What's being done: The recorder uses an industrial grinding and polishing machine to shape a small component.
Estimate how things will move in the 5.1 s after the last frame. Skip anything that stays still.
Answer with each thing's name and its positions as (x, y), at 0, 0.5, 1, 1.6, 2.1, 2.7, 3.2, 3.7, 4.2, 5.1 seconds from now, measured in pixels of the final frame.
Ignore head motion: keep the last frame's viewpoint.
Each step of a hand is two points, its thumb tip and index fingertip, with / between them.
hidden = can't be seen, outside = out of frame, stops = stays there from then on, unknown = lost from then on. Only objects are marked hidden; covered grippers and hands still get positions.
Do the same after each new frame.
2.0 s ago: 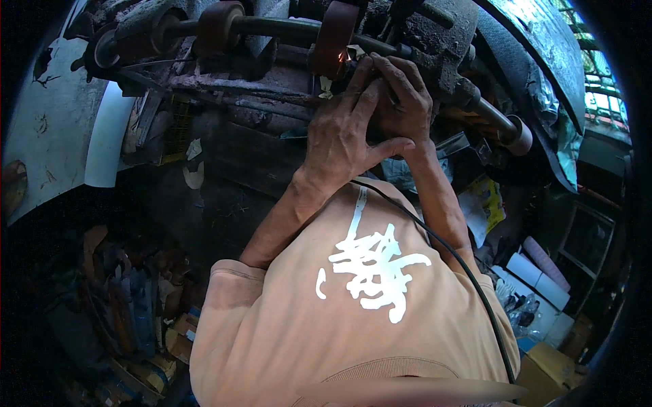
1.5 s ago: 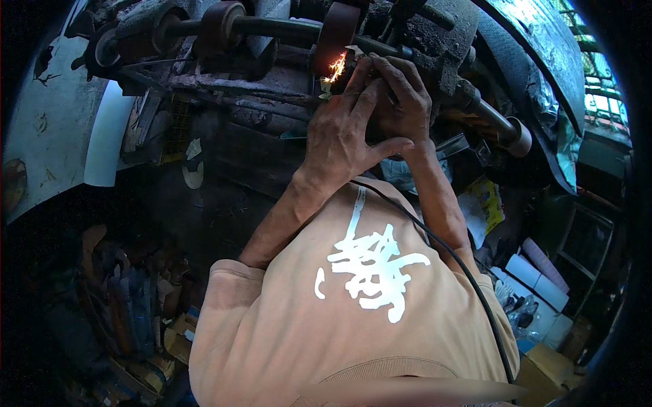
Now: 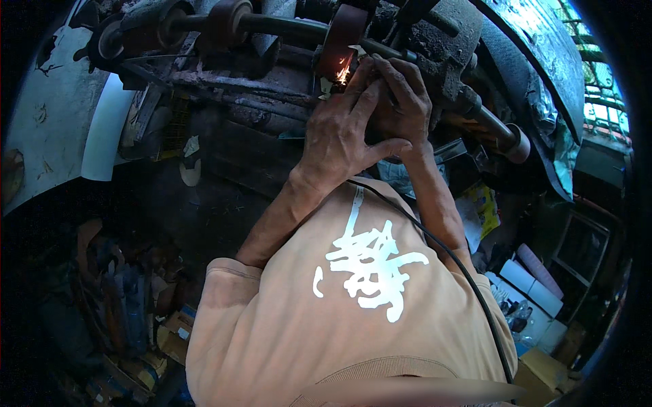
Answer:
small hooked knife with dark handle and brass collar: (362, 61) (367, 61) (365, 61) (358, 60) (437, 172) (460, 214) (465, 217) (463, 211) (463, 211) (399, 109)
right hand: (372, 87)/(376, 58) (380, 87)/(382, 60) (378, 87)/(380, 58) (371, 85)/(374, 57) (419, 186)/(449, 164) (451, 236)/(468, 215) (458, 237)/(472, 217) (457, 233)/(472, 213) (456, 232)/(471, 213) (399, 124)/(404, 93)

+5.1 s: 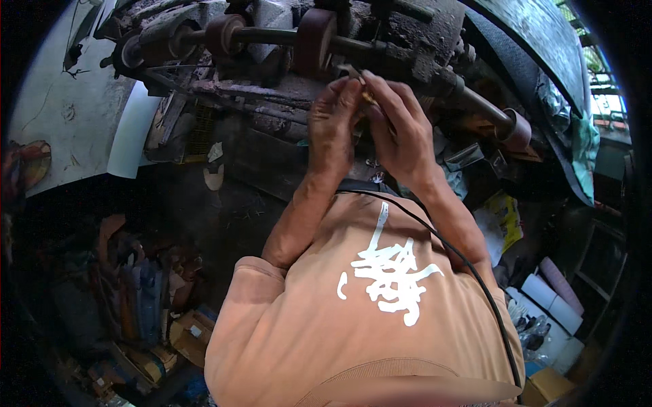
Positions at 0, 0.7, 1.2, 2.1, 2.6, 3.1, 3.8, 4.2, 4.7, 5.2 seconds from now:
small hooked knife with dark handle and brass collar: (368, 96) (353, 68) (360, 89) (361, 71) (355, 68) stops
left hand: (352, 86)/(360, 81) (333, 69)/(358, 59) (342, 94)/(372, 86) (341, 84)/(377, 74) (340, 78)/(376, 72) stops
right hand: (371, 111)/(365, 78) (353, 78)/(343, 47) (359, 100)/(352, 66) (360, 81)/(353, 50) (357, 78)/(346, 51) stops

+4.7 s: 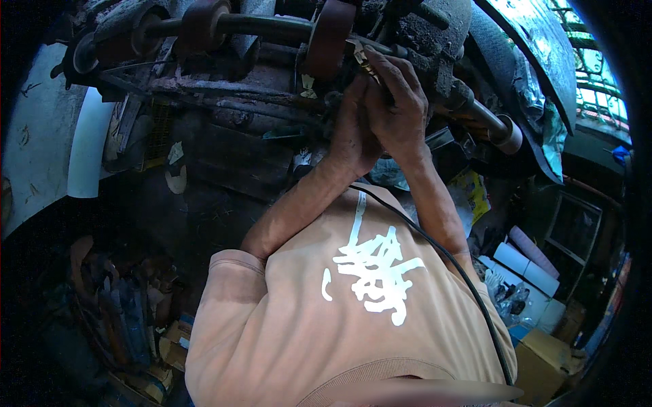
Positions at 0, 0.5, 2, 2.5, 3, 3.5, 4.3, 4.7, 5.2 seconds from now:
small hooked knife with dark handle and brass collar: (369, 70) (368, 70) (369, 70) (365, 70) (363, 70) (401, 126) (453, 237) (454, 239) (459, 238)
left hand: (350, 80)/(383, 75) (349, 77)/(384, 72) (351, 81)/(384, 75) (347, 77)/(381, 68) (344, 75)/(381, 70) (374, 132)/(399, 126) (451, 232)/(463, 212) (454, 232)/(461, 217) (460, 231)/(466, 216)
right hand: (373, 81)/(369, 54) (372, 80)/(366, 51) (373, 82)/(367, 54) (369, 80)/(364, 52) (363, 80)/(359, 50) (397, 142)/(406, 105) (464, 231)/(460, 217) (465, 235)/(463, 222) (466, 232)/(466, 219)

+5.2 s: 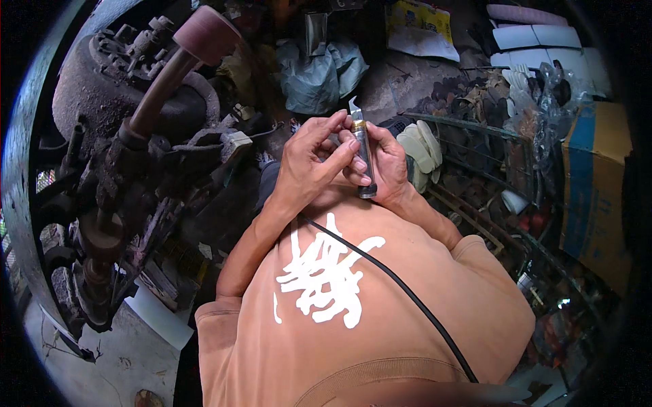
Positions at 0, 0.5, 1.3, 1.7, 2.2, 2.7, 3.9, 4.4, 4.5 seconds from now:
small hooked knife with dark handle and brass collar: (362, 148) (170, 203) (118, 223) stops
left hand: (349, 145)/(344, 114) (227, 232)/(162, 195) (141, 244)/(124, 208) (143, 244)/(129, 204) (140, 242)/(126, 206) (139, 243)/(125, 205) (139, 241)/(122, 206) stops
right hand: (372, 123)/(346, 120) (183, 210)/(148, 197) (126, 224)/(106, 217) stops

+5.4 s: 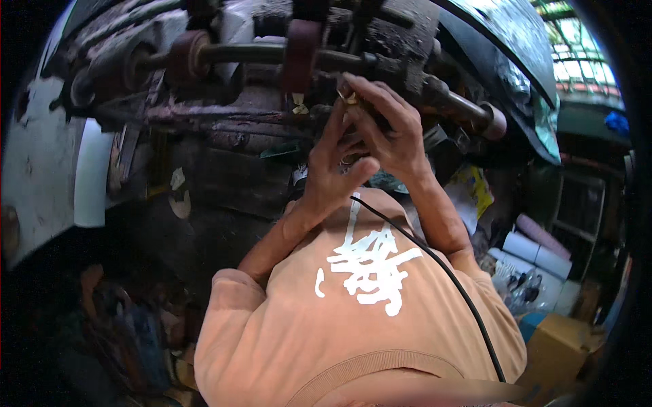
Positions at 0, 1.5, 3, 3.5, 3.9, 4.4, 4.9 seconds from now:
small hooked knife with dark handle and brass collar: (352, 104) (446, 219) (446, 204) (448, 214) (450, 214) (482, 196) (499, 149)
left hand: (377, 162)/(341, 100) (449, 203)/(456, 192) (442, 198)/(446, 198) (444, 209)/(445, 212) (446, 209)/(447, 213) (473, 201)/(480, 188) (480, 173)/(501, 151)
right hand: (351, 115)/(347, 80) (461, 210)/(454, 199) (441, 218)/(456, 200) (448, 227)/(455, 211) (451, 227)/(457, 211) (475, 201)/(488, 190) (494, 151)/(503, 135)

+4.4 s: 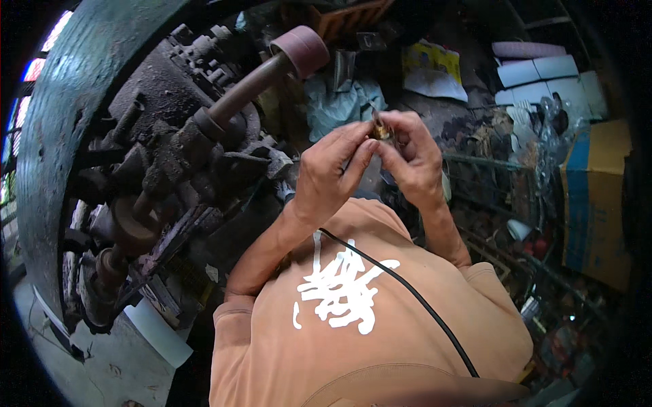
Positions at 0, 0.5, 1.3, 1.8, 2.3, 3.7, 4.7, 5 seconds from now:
small hooked knife with dark handle and brass collar: (381, 131) (354, 55) (217, 174) (150, 214) (150, 198) (154, 214) stops
left hand: (372, 150)/(369, 127) (362, 101)/(353, 59) (285, 194)/(210, 188) (225, 204)/(152, 224) (220, 184)/(149, 205) (224, 217)/(154, 227) stops
right hand: (378, 144)/(381, 117) (352, 62)/(342, 37) (236, 176)/(183, 175) (170, 219)/(138, 218) (169, 202)/(131, 208) (168, 216)/(139, 209) stops

